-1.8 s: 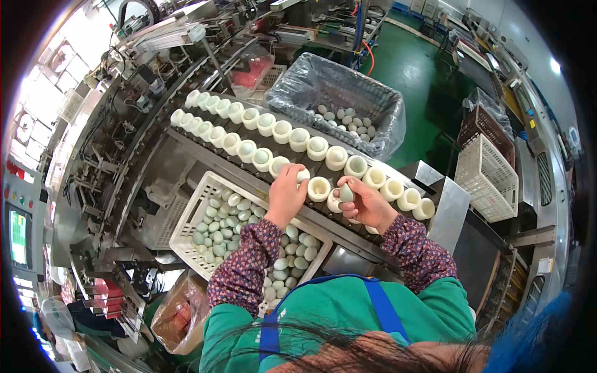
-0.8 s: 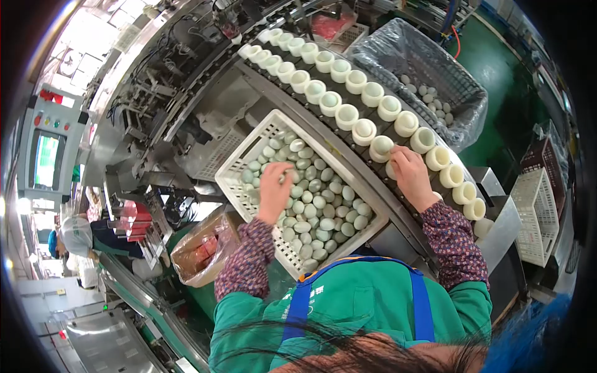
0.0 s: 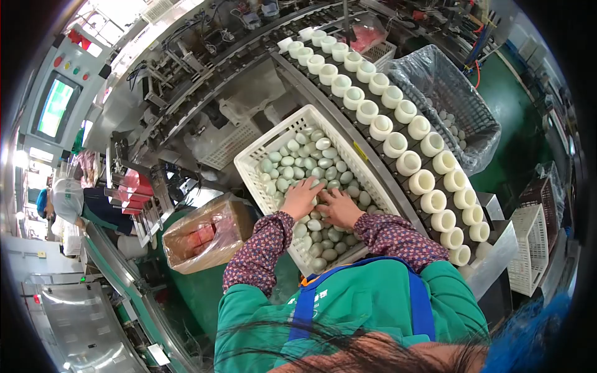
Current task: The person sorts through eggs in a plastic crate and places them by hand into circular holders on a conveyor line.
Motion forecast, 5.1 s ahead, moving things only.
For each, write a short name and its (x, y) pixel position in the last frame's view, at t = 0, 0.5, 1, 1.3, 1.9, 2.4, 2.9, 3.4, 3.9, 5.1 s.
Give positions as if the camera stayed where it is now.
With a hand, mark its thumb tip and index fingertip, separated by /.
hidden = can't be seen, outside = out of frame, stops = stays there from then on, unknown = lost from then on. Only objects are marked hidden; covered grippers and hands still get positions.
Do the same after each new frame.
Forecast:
handful of pale green eggs: hidden (310, 201) (337, 204) (415, 181) (432, 178) hidden hidden hidden hidden hidden
handful of pale green eggs: hidden (334, 207) (447, 162) (444, 152) (458, 163) hidden hidden hidden hidden hidden
handful of pale green eggs: hidden hidden hidden hidden hidden hidden hidden hidden (297, 178) (429, 186)
handful of pale green eggs: hidden hidden hidden hidden hidden hidden hidden hidden (342, 209) (451, 157)
left hand: (310, 204)/(322, 184) (315, 210)/(318, 195) (346, 200)/(346, 196) (422, 191)/(421, 183) (437, 186)/(435, 175) (449, 194)/(450, 191) (343, 194)/(347, 187) (306, 188)/(298, 170) (315, 183)/(306, 170) (430, 200)/(433, 187)
right hand: (327, 219)/(318, 208) (331, 219)/(330, 205) (437, 168)/(443, 157) (440, 154)/(442, 148) (454, 164)/(458, 162) (475, 173)/(477, 165) (443, 190)/(443, 181) (347, 216)/(345, 201) (341, 223)/(338, 210) (449, 157)/(449, 151)

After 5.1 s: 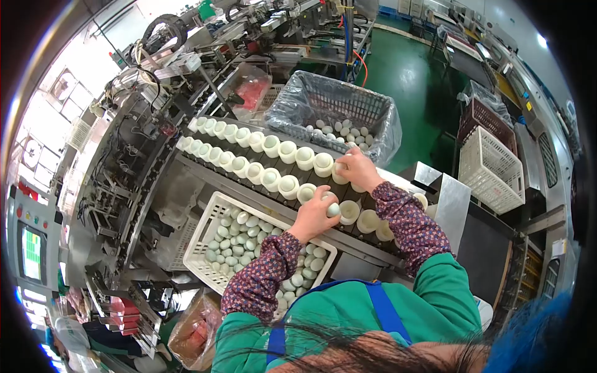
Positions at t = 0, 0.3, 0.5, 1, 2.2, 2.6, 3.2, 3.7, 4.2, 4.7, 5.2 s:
handful of pale green eggs: (331, 205) (351, 208) (350, 209) hidden hidden hidden hidden hidden hidden hidden hidden
handful of pale green eggs: (343, 165) (360, 175) (378, 171) hidden hidden hidden hidden hidden hidden hidden hidden
handful of pale green eggs: hidden hidden hidden hidden hidden (292, 295) (293, 275) (294, 251) (339, 212) (351, 209) hidden
handful of pale green eggs: hidden hidden hidden hidden hidden (306, 268) (321, 243) (341, 209) (366, 160) (381, 169) (386, 181)
left hand: (339, 216)/(336, 204) (354, 216)/(349, 202) (354, 216)/(351, 205) (369, 219)/(367, 216) (298, 303)/(297, 282) (298, 298)/(298, 285) (300, 301)/(300, 289) (302, 255)/(301, 245) (343, 223)/(341, 208) (354, 217)/(350, 205) (372, 207)/(369, 200)
right hand: (341, 167)/(339, 161) (360, 177)/(356, 167) (374, 170)/(374, 167) (369, 178)/(369, 172) (309, 281)/(300, 273) (310, 273)/(306, 266) (306, 288)/(306, 276) (337, 220)/(334, 210) (359, 166)/(360, 162) (372, 173)/(373, 167) (385, 185)/(382, 173)

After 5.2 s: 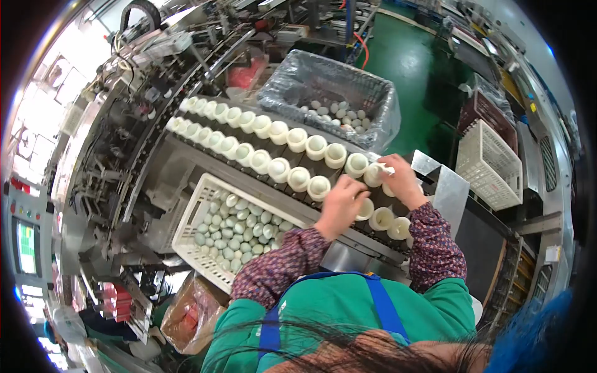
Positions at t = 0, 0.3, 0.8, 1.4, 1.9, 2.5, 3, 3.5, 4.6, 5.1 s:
handful of pale green eggs: hidden hidden hidden hidden (251, 251) (260, 240) (350, 203) (364, 205) hidden hidden
handful of pale green eggs: hidden hidden hidden hidden (271, 241) (280, 238) (365, 157) hidden hidden hidden
left hand: (368, 197)/(366, 189) (374, 209)/(376, 204) (226, 258)/(220, 248) (254, 247)/(243, 233) (264, 254)/(257, 237) (267, 244)/(266, 238) (356, 214)/(353, 197) (365, 213)/(364, 200) (226, 248)/(222, 241) (243, 205)/(231, 194)
right hand: (382, 173)/(380, 161) (384, 162)/(382, 157) (277, 253)/(270, 245) (262, 239)/(250, 227) (272, 246)/(261, 234) (282, 239)/(274, 235) (363, 158)/(361, 150) (389, 152)/(386, 149) (261, 242)/(252, 235) (260, 238)/(245, 227)

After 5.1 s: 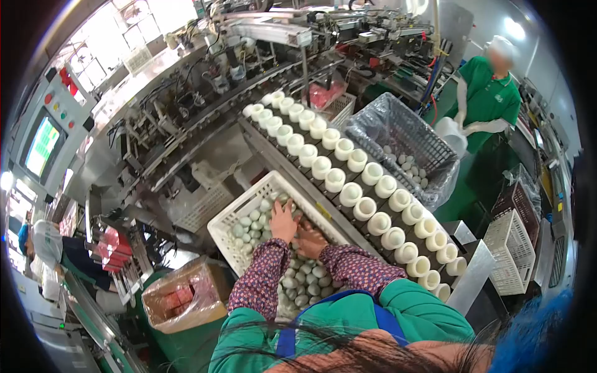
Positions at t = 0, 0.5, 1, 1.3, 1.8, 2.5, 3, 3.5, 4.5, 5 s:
handful of pale green eggs: hidden (295, 217) (292, 238) (329, 235) (412, 245) hidden hidden hidden hidden hidden
handful of pale green eggs: hidden (304, 254) (329, 267) (397, 262) (433, 219) (453, 243) hidden hidden hidden hidden
left hand: (296, 215)/(289, 200) (303, 220)/(297, 209) (299, 231)/(299, 229) (335, 233)/(333, 228) (410, 259)/(415, 248) (418, 211)/(418, 203) (424, 261)/(423, 257) (363, 285)/(367, 281) (288, 286)/(294, 268) (305, 283)/(300, 270)
right hand: (299, 252)/(289, 236) (302, 260)/(296, 248) (318, 258)/(311, 260) (391, 260)/(384, 254) (424, 230)/(430, 219) (448, 245)/(445, 241) (457, 244)/(456, 240) (442, 238)/(445, 238) (318, 285)/(309, 277) (321, 286)/(317, 278)

